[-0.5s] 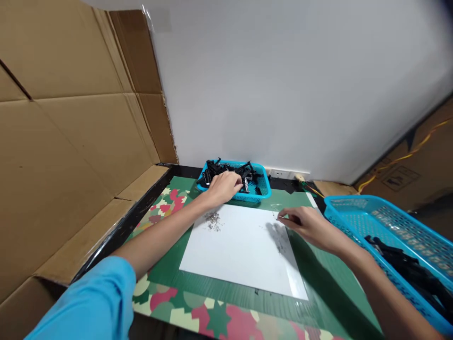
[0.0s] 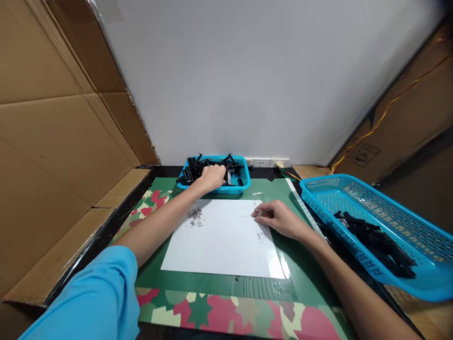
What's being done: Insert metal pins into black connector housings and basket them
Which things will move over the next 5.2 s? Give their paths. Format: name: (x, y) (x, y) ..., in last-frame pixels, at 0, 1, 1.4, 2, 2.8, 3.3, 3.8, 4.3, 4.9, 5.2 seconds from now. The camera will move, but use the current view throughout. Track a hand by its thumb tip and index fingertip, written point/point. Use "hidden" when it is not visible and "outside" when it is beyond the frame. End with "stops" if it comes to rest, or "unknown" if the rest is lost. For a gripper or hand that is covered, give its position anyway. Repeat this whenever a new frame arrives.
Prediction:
black connector housing: hidden (238, 238) (219, 212) (216, 211) (217, 219) stops
tiny metal pin: hidden hidden hidden (248, 211) (225, 230) (226, 229) (223, 226) (225, 228) (229, 225) (233, 220)
right hand: (256, 216)/(256, 218) (255, 219)/(257, 221) (257, 209)/(260, 216) (244, 212)/(246, 215) (225, 231)/(228, 231) (223, 230)/(224, 233) (222, 227)/(222, 228) (223, 228)/(224, 231) (226, 226)/(230, 229) (231, 219)/(235, 224)

